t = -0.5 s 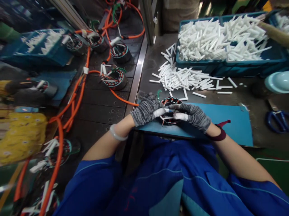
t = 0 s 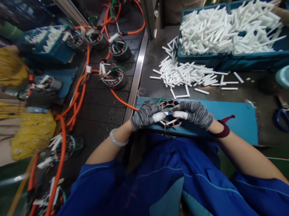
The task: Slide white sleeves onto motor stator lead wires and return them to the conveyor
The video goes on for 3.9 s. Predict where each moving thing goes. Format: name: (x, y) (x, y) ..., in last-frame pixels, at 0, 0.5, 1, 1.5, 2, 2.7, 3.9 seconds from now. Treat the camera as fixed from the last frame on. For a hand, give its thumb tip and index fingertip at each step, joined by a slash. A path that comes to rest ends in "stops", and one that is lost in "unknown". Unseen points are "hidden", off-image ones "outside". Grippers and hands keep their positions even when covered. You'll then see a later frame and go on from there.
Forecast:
white sleeve: hidden hidden hidden hidden hidden (204, 104) (186, 109)
right hand: (171, 114)/(168, 110) (189, 115)/(187, 111) (170, 128)/(168, 121) (189, 109)/(186, 101) (178, 124)/(183, 132) (206, 104)/(205, 97) unknown

